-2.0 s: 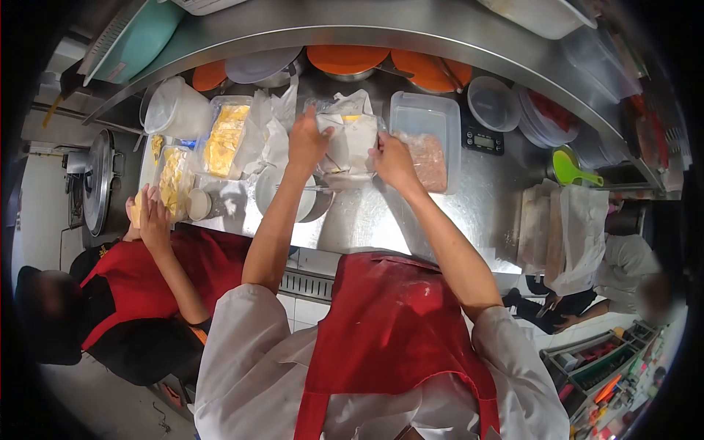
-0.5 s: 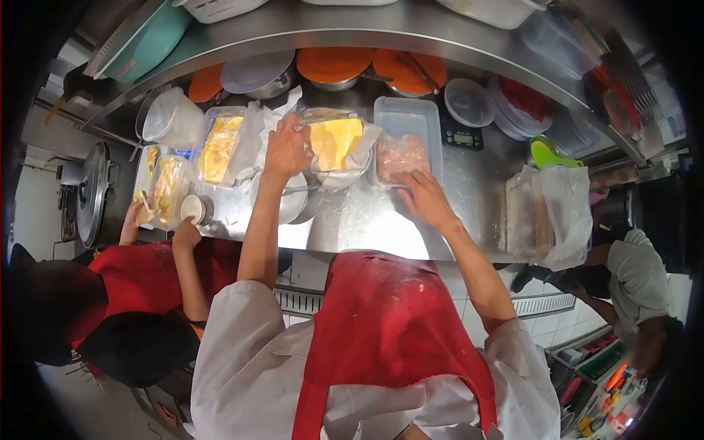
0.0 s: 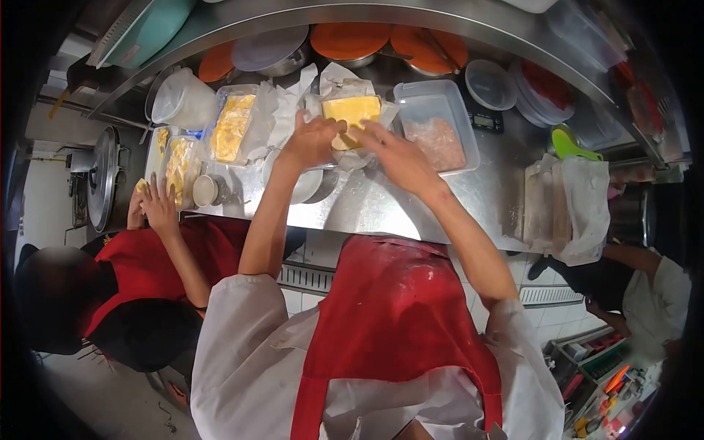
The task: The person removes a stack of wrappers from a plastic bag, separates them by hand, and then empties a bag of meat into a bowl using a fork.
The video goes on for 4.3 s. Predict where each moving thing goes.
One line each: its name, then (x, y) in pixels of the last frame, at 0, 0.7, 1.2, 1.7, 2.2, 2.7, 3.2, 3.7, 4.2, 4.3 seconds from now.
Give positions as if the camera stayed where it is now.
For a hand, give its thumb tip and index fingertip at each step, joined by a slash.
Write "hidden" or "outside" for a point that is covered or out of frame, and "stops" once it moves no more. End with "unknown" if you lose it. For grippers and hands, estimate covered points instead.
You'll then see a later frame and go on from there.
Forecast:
stack of yellow wonton wrappers: (352, 117) (363, 126) (361, 128) (358, 130) (341, 123) (347, 122) (349, 119) (354, 128) (358, 129) (359, 129)
left hand: (329, 150)/(338, 140) (364, 126)/(351, 97) (353, 112)/(351, 96) (349, 124)/(354, 110) (355, 121)/(355, 100) (355, 121)/(359, 106) (347, 114)/(353, 93) (352, 122)/(347, 103) (346, 135)/(348, 110) (344, 137)/(346, 110)
right hand: (386, 157)/(367, 139) (414, 134)/(403, 129) (382, 111)/(380, 102) (373, 122)/(369, 107) (354, 118)/(356, 110) (357, 123)/(361, 106) (361, 133)/(363, 111) (353, 137)/(346, 118) (358, 101)/(352, 121) (358, 101)/(356, 118)

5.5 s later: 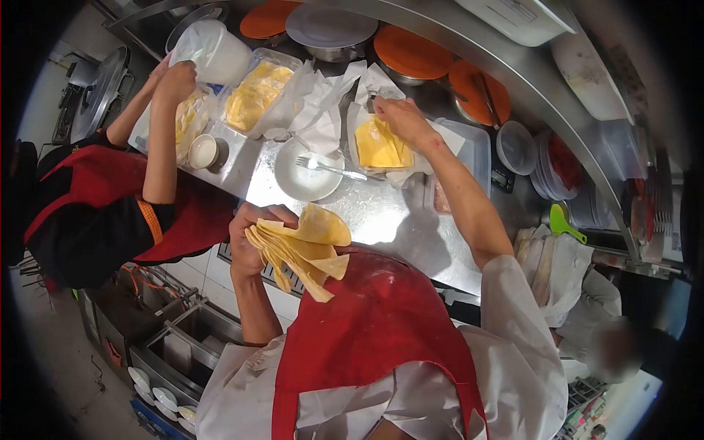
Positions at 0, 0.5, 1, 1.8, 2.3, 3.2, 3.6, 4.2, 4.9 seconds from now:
stack of yellow wonton wrappers: (303, 249) (350, 222) (355, 247) (379, 302) (355, 337) (376, 359) (378, 377) (365, 373) (386, 347)
left hand: (283, 242)/(271, 228) (322, 231)/(338, 213) (343, 248)/(338, 229) (376, 292)/(379, 274) (352, 342)/(362, 328) (368, 311)/(391, 338) (371, 307)/(396, 342) (379, 347)/(393, 364) (370, 350)/(390, 325)
right hand: (383, 115)/(381, 113) (418, 134)/(412, 134) (372, 152)/(371, 148) (390, 304)/(395, 294) (360, 335)/(372, 331) (375, 352)/(391, 344) (381, 368)/(390, 359) (374, 367)/(389, 363) (398, 354)/(397, 340)

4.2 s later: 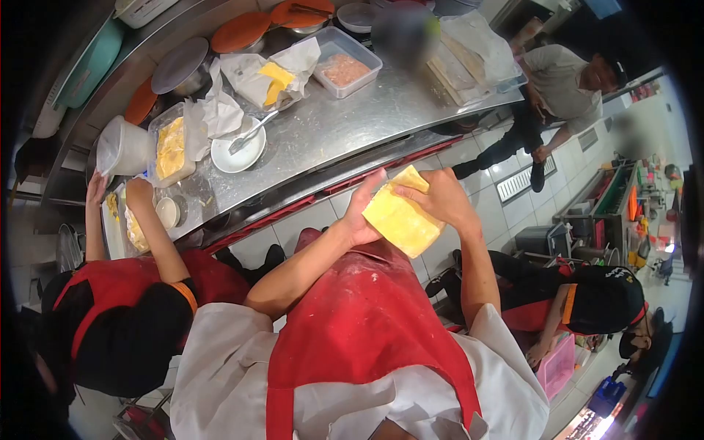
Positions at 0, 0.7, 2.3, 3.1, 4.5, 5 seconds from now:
stack of yellow wonton wrappers: (404, 213) (403, 190) (382, 207) (399, 209) (404, 221) (429, 235)
left hand: (383, 173)/(417, 184) (394, 203)/(383, 167) (350, 166)/(391, 174) (389, 200)/(408, 195) (411, 166)/(432, 170) (460, 207)/(470, 217)
right hand: (398, 192)/(414, 189) (418, 184)/(409, 181) (387, 193)/(391, 178) (445, 165)/(403, 170) (465, 196)/(448, 178) (468, 212)/(474, 212)

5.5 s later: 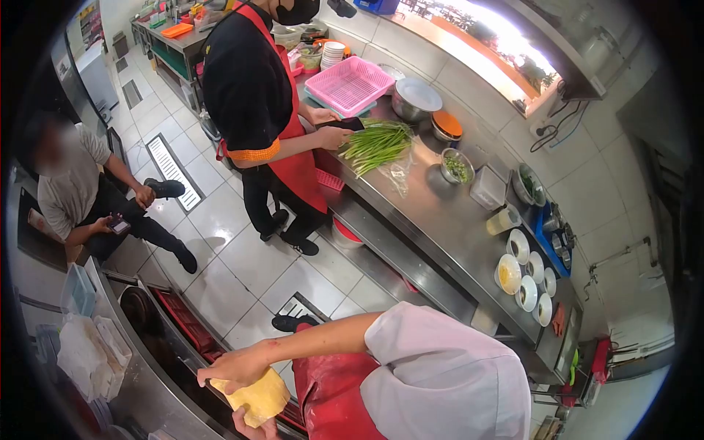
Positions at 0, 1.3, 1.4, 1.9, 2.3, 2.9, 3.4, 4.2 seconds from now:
stack of yellow wonton wrappers: (253, 394) (245, 398) (238, 400) (243, 390) (256, 387) (257, 387) (231, 389) (218, 387)
left hand: (242, 409)/(237, 392) (246, 381)/(232, 377) (243, 380)/(230, 375) (239, 375)/(231, 368) (243, 374)/(238, 363) (236, 391)/(237, 369) (233, 404)/(232, 387) (227, 410)/(213, 401)
right hand: (234, 395)/(210, 383) (218, 400)/(218, 389) (209, 401)/(203, 390) (227, 387)/(220, 378) (241, 387)/(239, 380) (238, 375)/(238, 360) (238, 359)/(228, 384) (204, 371)/(208, 361)

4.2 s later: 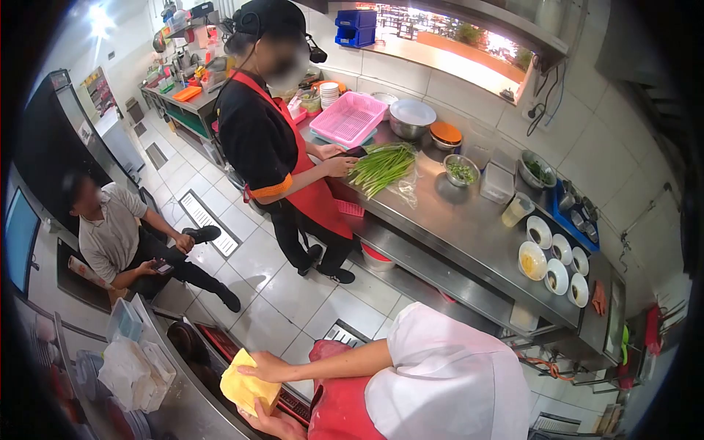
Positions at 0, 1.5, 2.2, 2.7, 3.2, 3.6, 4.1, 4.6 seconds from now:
stack of yellow wonton wrappers: (250, 384) (246, 413) (245, 406) (240, 412) (234, 419) (230, 424) (251, 420) (233, 416)
left hand: (254, 399)/(243, 394) (234, 411)/(232, 393) (231, 427)/(232, 402) (218, 425)/(214, 397) unknown
right hand: (238, 370)/(244, 365) (229, 414)/(225, 403) (234, 380)/(237, 402) (225, 400)/(225, 395) unknown

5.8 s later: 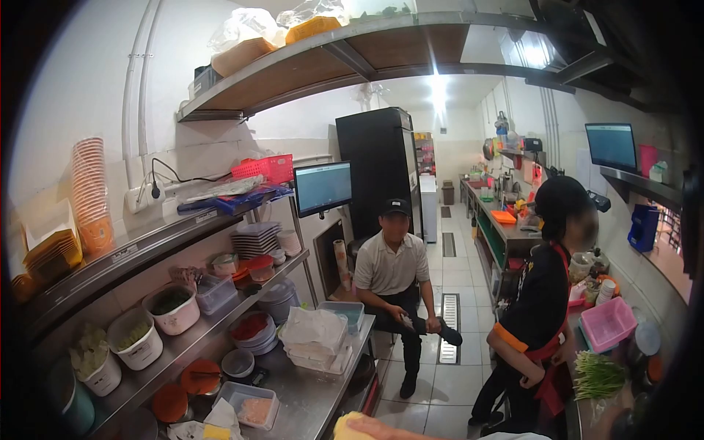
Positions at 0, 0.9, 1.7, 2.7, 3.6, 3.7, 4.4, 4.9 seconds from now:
stack of yellow wonton wrappers: (352, 429) (354, 436) outside outside outside outside outside outside
left hand: (319, 429)/(336, 418) (318, 435)/(335, 424) outside/(332, 436) outside outside/(325, 439) outside/(327, 438) outside outside
right hand: outside/(335, 434) outside outside/(332, 437) (339, 432)/outside outside outside outside (376, 425)/(378, 430)

